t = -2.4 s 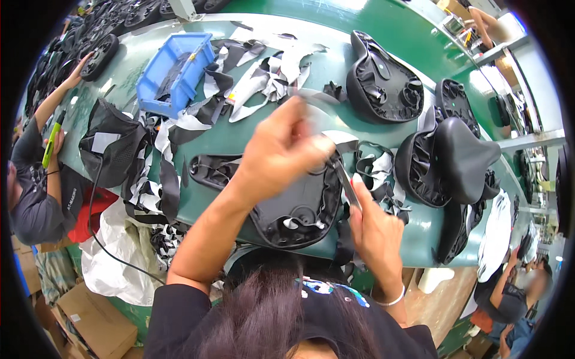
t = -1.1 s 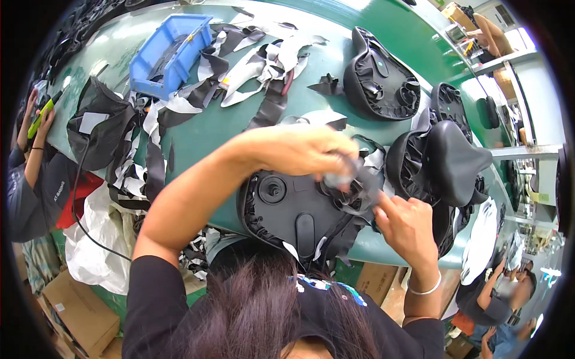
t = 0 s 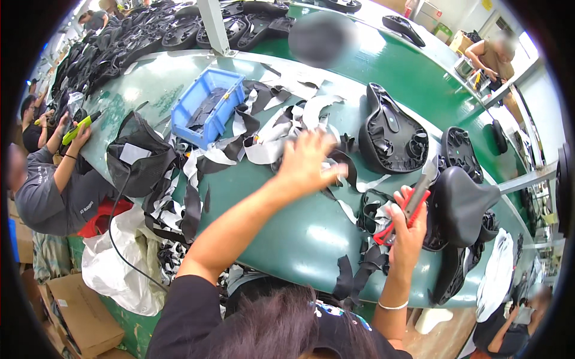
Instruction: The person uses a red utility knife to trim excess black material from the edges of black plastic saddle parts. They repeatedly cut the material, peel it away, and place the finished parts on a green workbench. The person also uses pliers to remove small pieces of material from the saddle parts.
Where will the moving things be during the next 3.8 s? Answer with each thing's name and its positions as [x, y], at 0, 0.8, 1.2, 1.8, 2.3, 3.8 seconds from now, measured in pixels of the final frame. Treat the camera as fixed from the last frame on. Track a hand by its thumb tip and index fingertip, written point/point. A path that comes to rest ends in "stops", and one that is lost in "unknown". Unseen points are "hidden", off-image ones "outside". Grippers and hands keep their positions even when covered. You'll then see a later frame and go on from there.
red utility knife: [406, 212] [338, 276] [384, 227] [364, 218] [372, 241] [371, 198]
black bicycle saddle: [320, 39] [294, 41] stops
black saddle with green sticker: [393, 135] [311, 211] [313, 202] [290, 231] [288, 240] [308, 230]
left hand: [340, 172]/[328, 142] [305, 165]/[304, 171] [325, 156]/[317, 154] [269, 187]/[258, 176] [325, 214]/[306, 211] [268, 173]/[289, 198]
right hand: [399, 206]/[412, 188] [334, 280]/[334, 265] [379, 243]/[372, 218] [358, 229]/[379, 200] [362, 252]/[374, 225] [378, 204]/[358, 190]

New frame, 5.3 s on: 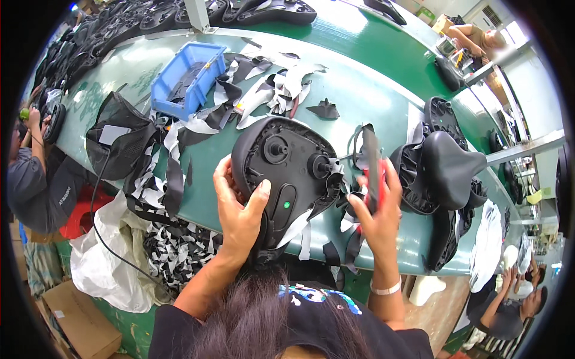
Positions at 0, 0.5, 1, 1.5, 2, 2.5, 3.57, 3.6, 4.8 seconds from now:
red utility knife: [376, 181] [344, 124] [349, 167] [379, 187] [362, 243] [399, 216] [446, 216] [416, 215] [358, 189]
black saddle with green sticker: [286, 180] [294, 178] [292, 173] [290, 181] [294, 183] [293, 165] hidden hidden hidden
black bicycle saddle: [449, 168] [449, 168] [449, 168] [449, 168] [449, 168] [449, 168] [428, 157] [410, 161] [280, 204]
black and white trim strip: hidden [320, 128] [269, 95] hidden hidden hidden hidden hidden hidden
left hand: [266, 184]/[235, 157] [318, 147]/[309, 123] [264, 100]/[272, 104] [348, 199]/[325, 203] [325, 189]/[318, 203] [266, 119]/[258, 137] [256, 186]/[255, 180] [260, 172]/[263, 169] [263, 178]/[250, 163]
right hand: [352, 197]/[378, 167] [331, 135]/[342, 110] [357, 178]/[346, 149] [374, 200]/[382, 175] [363, 254]/[362, 228] [383, 213]/[392, 201] [428, 209]/[433, 189] [401, 218]/[406, 196] [346, 206]/[372, 172]

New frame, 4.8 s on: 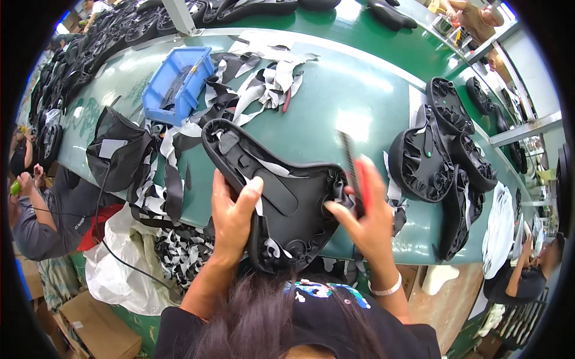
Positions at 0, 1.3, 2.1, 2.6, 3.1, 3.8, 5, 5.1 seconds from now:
red utility knife: [358, 181] [365, 178] [351, 184] [373, 159] [376, 196] [374, 213] [351, 191] [354, 182]
black bicycle saddle: [279, 202] [289, 192] [286, 175] [307, 200] [300, 208] [291, 209] [292, 195] [296, 195]
black and white trim strip: hidden [302, 129] [293, 122] [199, 176] [334, 150] [238, 113] hidden hidden
left hand: [256, 178]/[244, 163] [321, 141]/[318, 153] [296, 109]/[286, 111] [190, 158]/[225, 194] [312, 152]/[307, 146] [249, 100]/[235, 104] [266, 148]/[247, 161] [274, 149]/[253, 165]
right hand: [347, 200]/[373, 163] [368, 192]/[359, 163] [357, 197]/[351, 165] [377, 172]/[352, 156] [384, 210]/[372, 179] [355, 230]/[384, 195] [345, 205]/[353, 186] [347, 185]/[352, 169]

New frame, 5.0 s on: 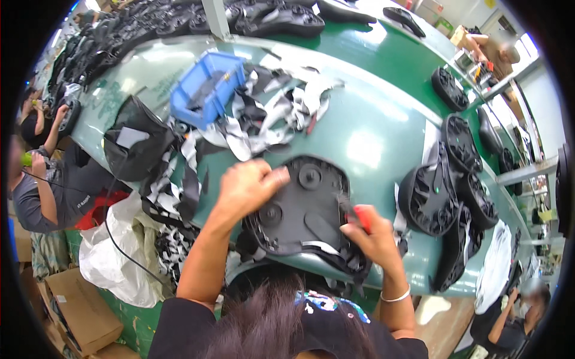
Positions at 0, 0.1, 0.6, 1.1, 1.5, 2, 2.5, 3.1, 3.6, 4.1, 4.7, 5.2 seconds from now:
red utility knife: [358, 215] [362, 207] [385, 39] [326, 15] [406, 48] [428, 72] [426, 89] [409, 214] [370, 233] [353, 232] [364, 248] [354, 233]
black bicycle saddle: [301, 214] [305, 213] [266, 4] [266, 4] [266, 4] [266, 4] [266, 4] [266, 4] hidden hidden hidden hidden
black bicycle saddle: [346, 12] [346, 12] [346, 12] [333, 4] [373, 39] [367, 127] [375, 136] [302, 189] [279, 193] [306, 185] [303, 183] [300, 183]
black saddle with green sticker: [449, 90] [449, 90] [449, 90] [449, 90] [449, 90] [449, 90] [415, 61] [420, 115] stops
left hand: [283, 166]/[263, 176] [290, 168]/[267, 180] [355, 126]/[353, 128] [352, 143]/[348, 148] [353, 133]/[351, 137] [329, 98]/[324, 91] [347, 123]/[351, 115] [322, 127]/[329, 131] [303, 237]/[305, 227] [314, 209]/[316, 204] [338, 204]/[337, 202] [298, 216]/[292, 213]
right hand: [351, 228]/[360, 211] [355, 210]/[361, 195] [374, 36]/[378, 31] [326, 6]/[329, 4] [402, 35]/[403, 33] [415, 76]/[413, 66] [422, 81]/[426, 82] [401, 212]/[405, 199] [358, 238]/[367, 223] [359, 244]/[354, 221] [376, 267]/[362, 242] [350, 241]/[351, 223]

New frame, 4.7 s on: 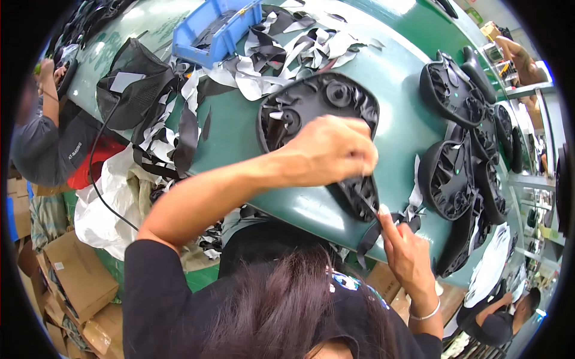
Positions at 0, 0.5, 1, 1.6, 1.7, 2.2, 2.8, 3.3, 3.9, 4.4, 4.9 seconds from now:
red utility knife: [379, 217] [372, 199] [375, 172] [371, 182] [370, 206] [368, 167] [358, 175] [362, 172] [383, 199] [381, 225] [383, 171]
black bicycle saddle: [323, 133] [318, 134] [303, 155] [307, 161] [307, 160] [295, 157] [296, 144] [296, 132] [313, 170] [319, 183] [304, 179]
black and white trim strip: hidden hidden hidden [344, 148] [335, 151] [329, 144] [284, 84] [301, 64] [265, 82] [326, 74] [350, 82]
left hand: [362, 163]/[360, 160] [313, 171]/[305, 167] [356, 139]/[327, 135] [341, 139]/[320, 145] [334, 125]/[313, 135] [318, 127]/[300, 135] [237, 23]/[243, 50] [291, 40]/[298, 57] [217, 44]/[217, 63] [313, 1]/[325, 22] [318, 111]/[303, 99]
right hand: [388, 240]/[379, 210] [365, 207]/[370, 187] [375, 177]/[377, 162] [381, 210]/[375, 175] [375, 225]/[375, 192] [376, 189]/[366, 155] [357, 197]/[368, 161] [370, 188]/[367, 156] [393, 214]/[389, 181] [377, 236]/[385, 208] [357, 186]/[398, 152]

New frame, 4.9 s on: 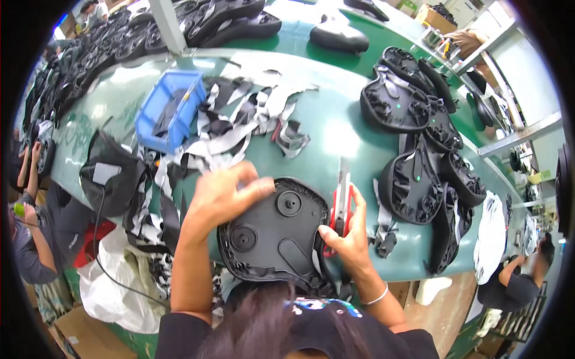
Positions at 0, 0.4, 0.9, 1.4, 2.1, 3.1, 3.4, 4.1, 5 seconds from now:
red utility knife: [341, 208] [423, 63] [385, 52] [464, 187] [183, 169] [203, 188] [208, 195] [202, 202] [199, 203]
black bicycle saddle: [274, 235] [257, 25] [247, 43] stops
black saddle with green sticker: [339, 37] [339, 37] [315, 26] [336, 90] [346, 131] stops
black bicycle saddle: [402, 65] [399, 55] [388, 55] [456, 149] [447, 153] stops
red-handled pliers: [276, 131] [276, 131] hidden hidden hidden [262, 143] [250, 169] [244, 190] [237, 189]
left hand: [268, 177]/[254, 167] [247, 37]/[258, 44] [300, 23]/[295, 34] [346, 132]/[347, 105] [197, 174]/[203, 171] [207, 209]/[215, 208] [211, 217]/[218, 206] [201, 219]/[215, 213] [197, 219]/[209, 220]
right hand: [320, 230]/[352, 185] [419, 76]/[425, 65] [391, 70]/[394, 58] [467, 190]/[471, 180] [231, 128]/[245, 98] [267, 147]/[263, 148] [247, 188]/[259, 181] [242, 211]/[254, 203] [237, 206]/[247, 197]

